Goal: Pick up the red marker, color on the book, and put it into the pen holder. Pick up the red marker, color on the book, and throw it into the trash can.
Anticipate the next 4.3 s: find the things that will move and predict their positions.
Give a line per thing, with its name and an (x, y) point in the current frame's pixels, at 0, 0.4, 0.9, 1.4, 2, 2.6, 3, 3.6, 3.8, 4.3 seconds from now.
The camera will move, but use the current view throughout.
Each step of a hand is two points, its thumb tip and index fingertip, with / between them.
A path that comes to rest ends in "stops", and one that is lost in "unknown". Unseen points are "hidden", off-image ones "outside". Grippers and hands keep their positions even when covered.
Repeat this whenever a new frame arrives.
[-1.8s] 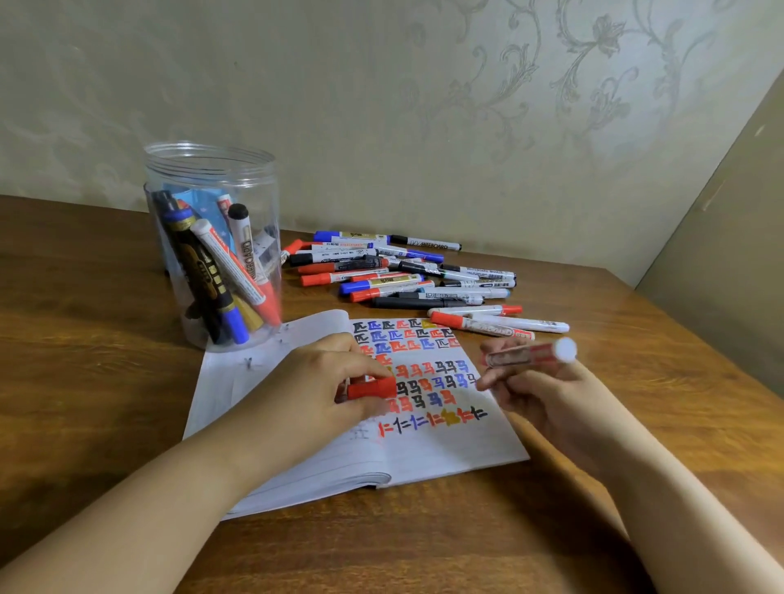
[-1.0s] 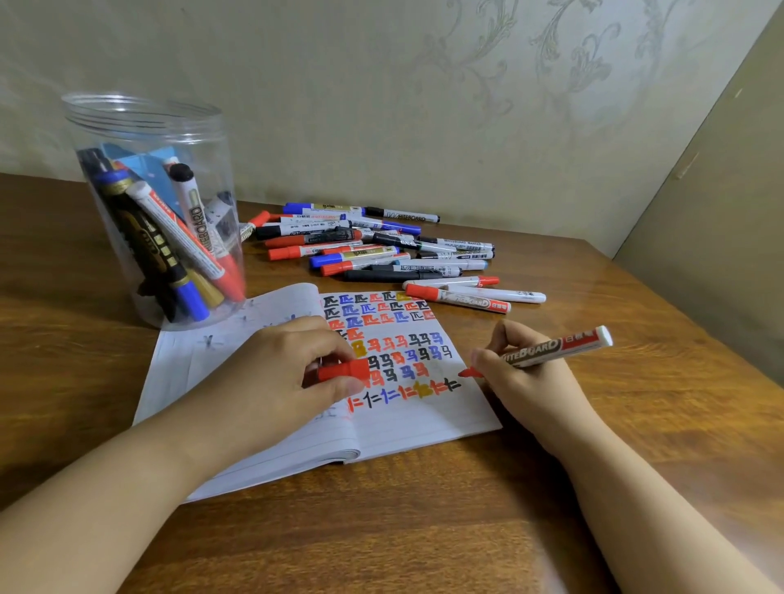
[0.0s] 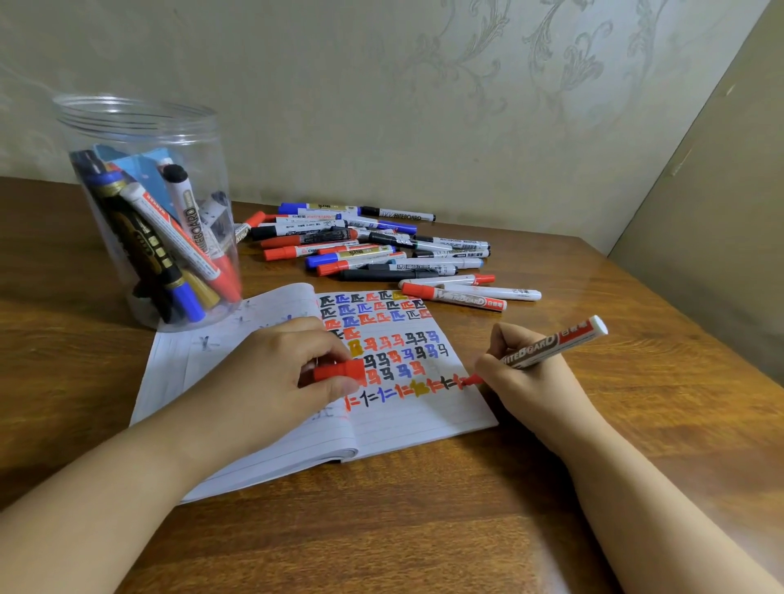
red whiteboard marker with red label: (537, 352) (549, 316) (427, 289) (404, 306) (384, 309) (183, 2) (190, 128) (178, 138) stops
red-capped white marker: (360, 262) (360, 262) (360, 262) (360, 262) (360, 262) (360, 262) (360, 262) (360, 262) (360, 262) (344, 253)
left hand: (364, 383)/(366, 365) (357, 361)/(356, 348) (318, 316)/(325, 290) (347, 336)/(355, 307) (346, 326)/(346, 316) (179, 214)/(181, 220) (198, 234)/(195, 223) (268, 280)/(268, 269) (266, 276)/(269, 264) (265, 275)/(267, 260)
right hand: (474, 359)/(501, 369) (467, 302)/(485, 319) (382, 275)/(405, 294) (364, 292)/(390, 320) (355, 281)/(371, 321) outside (186, 79)/(213, 126) (365, 271)/(360, 262) (337, 263)/(333, 249) (314, 250)/(308, 236)

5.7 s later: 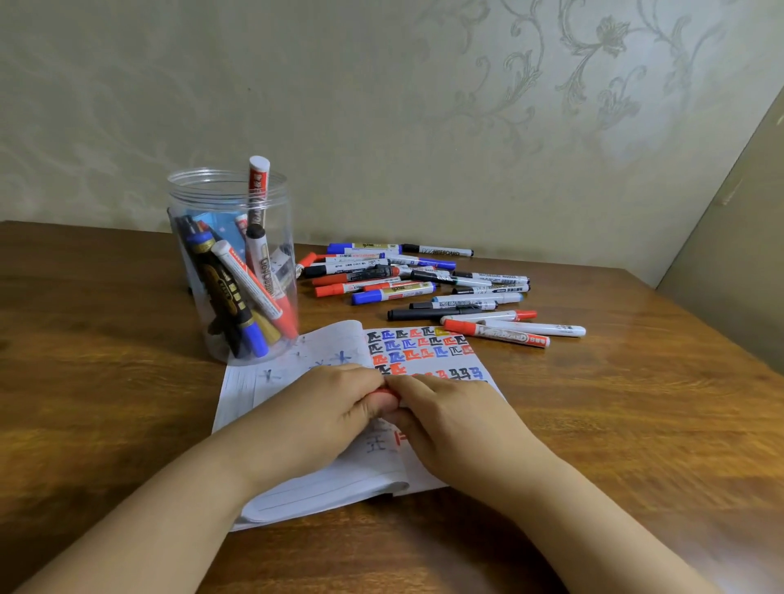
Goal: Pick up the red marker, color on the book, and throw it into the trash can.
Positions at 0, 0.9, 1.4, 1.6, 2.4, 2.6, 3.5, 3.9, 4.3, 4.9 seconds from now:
red-capped white marker: (404, 397) (406, 401) (408, 399) (402, 396) (412, 397) (457, 369) (500, 413) (484, 423) (478, 430) (484, 425)
left hand: (405, 389)/(387, 415) (398, 385)/(376, 414) (396, 383)/(393, 387) (396, 392)/(399, 390) (393, 386)/(386, 399) (373, 361)/(377, 364) (399, 392)/(395, 378) (394, 391)/(387, 387) stops
right hand: (385, 408)/(382, 398) (380, 401)/(384, 396) (383, 400)/(387, 388) (396, 433)/(398, 413) (381, 392)/(372, 343) (436, 356)/(441, 298) (425, 400)/(446, 422) (412, 413)/(447, 435) (406, 426)/(440, 445) (415, 422)/(447, 440)

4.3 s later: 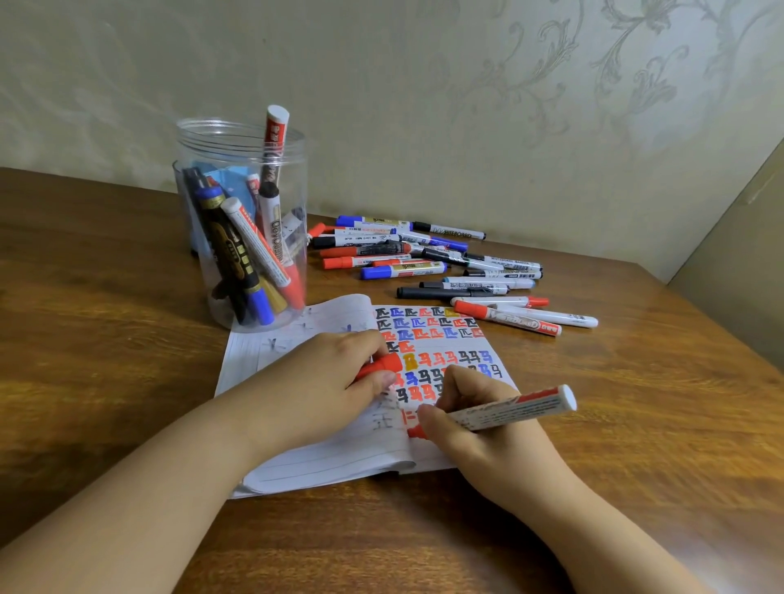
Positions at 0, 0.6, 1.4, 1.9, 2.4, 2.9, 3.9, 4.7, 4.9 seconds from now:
red-capped white marker: (492, 414) (498, 409) (557, 380) (486, 367) (494, 375) (471, 334) hidden hidden hidden
left hand: (403, 368)/(398, 361) (401, 367)/(395, 363) (422, 382)/(440, 365) (431, 378)/(436, 359) (454, 392)/(452, 369) (416, 336)/(425, 318) unknown
right hand: (415, 405)/(452, 426) (425, 401)/(458, 421) (477, 354)/(502, 375) (506, 326)/(463, 348) (516, 345)/(519, 377) (545, 318)/(496, 310) unknown

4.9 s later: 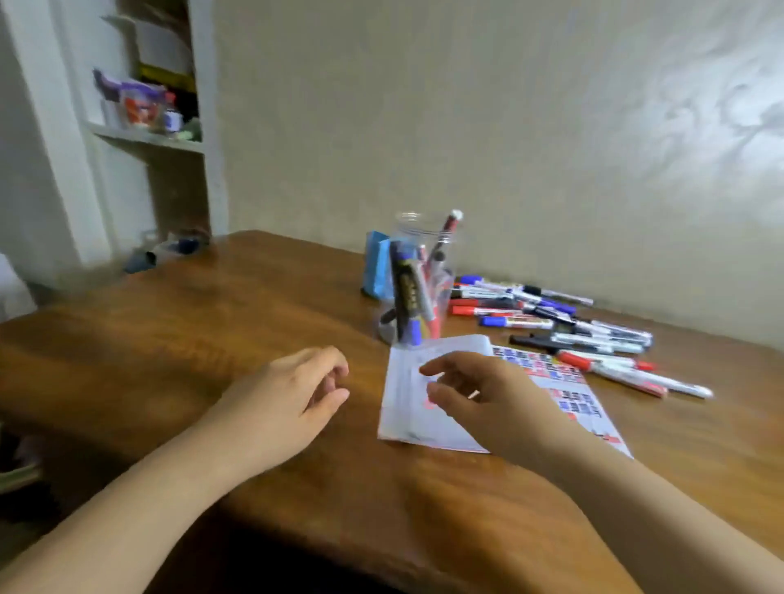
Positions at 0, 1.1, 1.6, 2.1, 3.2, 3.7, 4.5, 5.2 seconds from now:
red-capped white marker with red label: (612, 375) (595, 364) (559, 392) (524, 389) (521, 397) stops
left hand: (357, 380)/(361, 368) (512, 366)/(507, 355) (509, 370)/(518, 369) (510, 375)/(510, 377) (512, 384)/(499, 389) (516, 387)/(500, 393) (517, 383)/(506, 387) (520, 388)/(514, 394)
right hand: (427, 383)/(416, 374) (578, 352)/(580, 350) (531, 414)/(533, 399) (515, 391)/(512, 392) (519, 427)/(522, 409) (505, 392)/(510, 399) (508, 394)/(512, 395) (507, 391)/(504, 384)

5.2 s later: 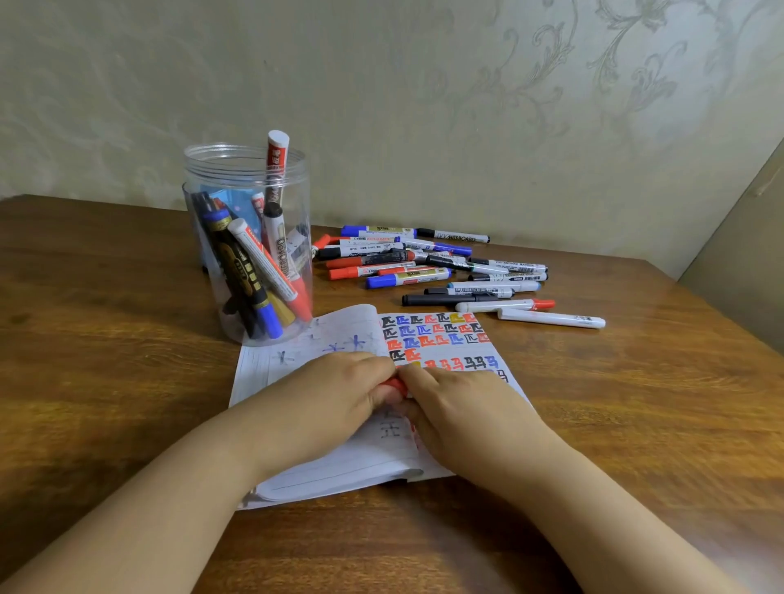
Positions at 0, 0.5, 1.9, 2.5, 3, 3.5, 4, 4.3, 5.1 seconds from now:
red-capped white marker with red label: (412, 389) (423, 387) (423, 391) (414, 397) (416, 388) (409, 384) (400, 373) (405, 369) (397, 375)
left hand: (406, 381)/(399, 392) (407, 383)/(407, 378) (408, 385)/(410, 378) (411, 392)/(396, 416) (411, 385)/(405, 394) (401, 375)/(396, 371) (402, 372)/(386, 392) (403, 366)/(387, 373) (390, 374)/(374, 392)
right hand: (389, 388)/(388, 375) (395, 383)/(400, 365) (403, 384)/(398, 366) (397, 405)/(398, 401) (396, 397)/(396, 383) (391, 382)/(391, 369) (386, 382)/(391, 384) (377, 370)/(389, 359) (390, 394)/(403, 395)

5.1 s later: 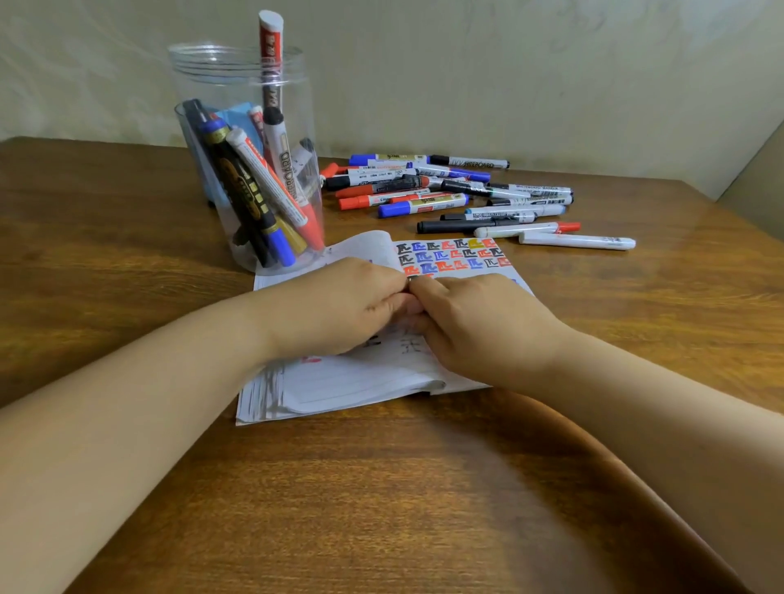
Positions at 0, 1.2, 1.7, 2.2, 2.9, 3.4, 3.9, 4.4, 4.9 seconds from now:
red-capped white marker with red label: (416, 294) (422, 289) (415, 294) (424, 274) (411, 285) (410, 283) (413, 287) (419, 278) (470, 268)
left hand: (409, 293)/(393, 311) (421, 288)/(406, 306) (420, 293)/(405, 311) (421, 264)/(405, 285) (421, 279)/(400, 310) (412, 276)/(396, 295) (423, 290)/(409, 317) (427, 277)/(406, 287) (404, 264)/(395, 292)
right hand: (410, 311)/(423, 315) (413, 298)/(422, 299) (407, 306)/(423, 308) (402, 279)/(417, 276) (408, 301)/(422, 305) (390, 288)/(398, 281) (403, 305)/(412, 311) (413, 284)/(419, 282) (439, 272)/(456, 268)

